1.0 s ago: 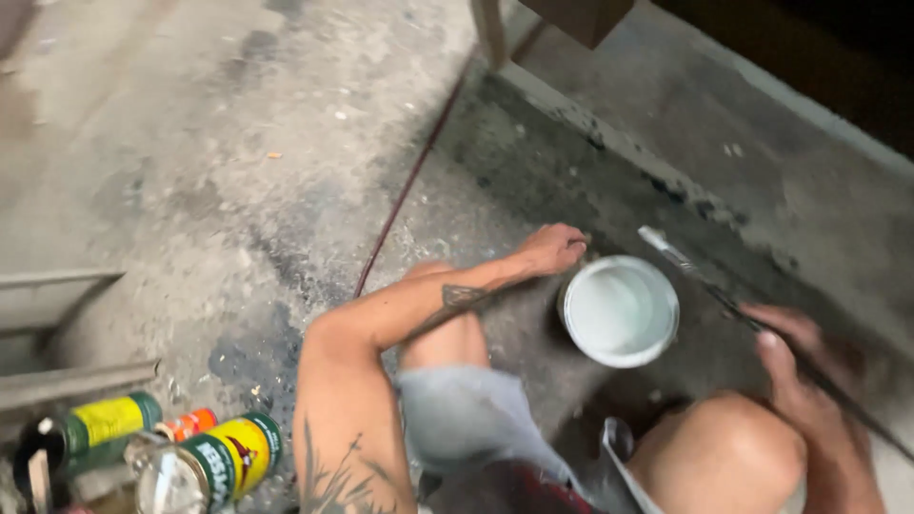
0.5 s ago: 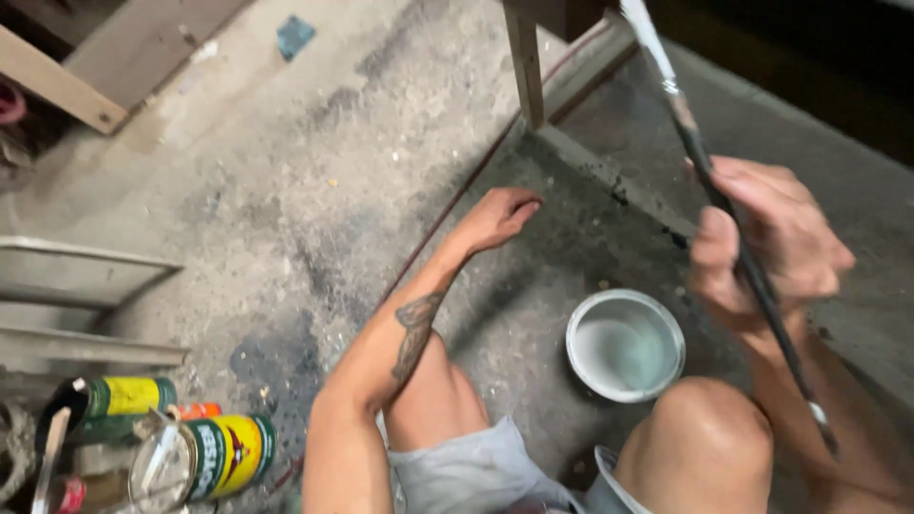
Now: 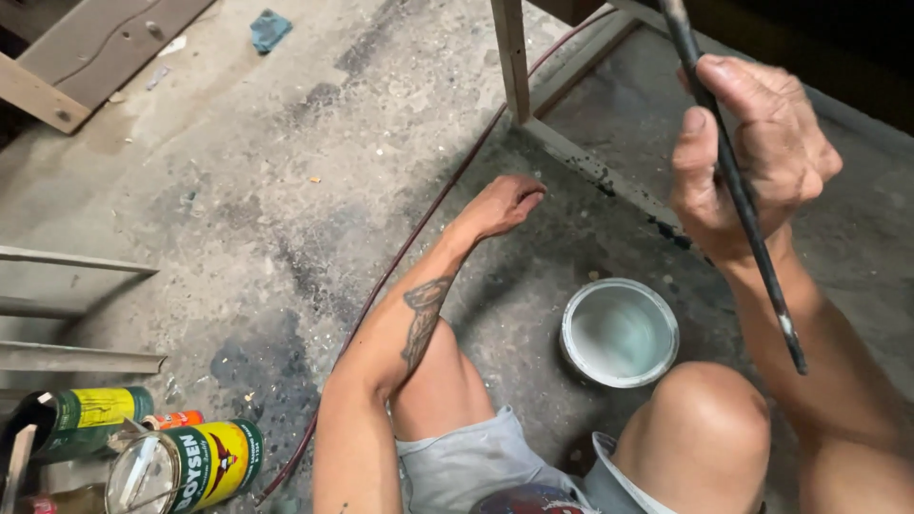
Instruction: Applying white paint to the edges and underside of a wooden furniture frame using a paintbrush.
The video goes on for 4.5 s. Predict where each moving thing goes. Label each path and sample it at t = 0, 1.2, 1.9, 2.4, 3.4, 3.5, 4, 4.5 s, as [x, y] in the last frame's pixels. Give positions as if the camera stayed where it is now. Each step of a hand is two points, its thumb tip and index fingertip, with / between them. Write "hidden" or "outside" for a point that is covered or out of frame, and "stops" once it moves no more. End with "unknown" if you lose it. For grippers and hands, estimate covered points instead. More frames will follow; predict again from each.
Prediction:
long black-handled paintbrush: [721, 147] [711, 190] [679, 120] [679, 121] [672, 136] [670, 146] [677, 174] [661, 164]
left hand: [542, 193]/[547, 193] [541, 197]/[545, 198] [535, 199]/[540, 198] [534, 202]/[539, 200] stops
right hand: [699, 115]/[704, 71] [687, 152]/[690, 121] [663, 94]/[668, 53] [667, 90]/[674, 46] [660, 112]/[667, 72] [658, 120]/[664, 81] [668, 154]/[668, 116] [650, 151]/[654, 118]

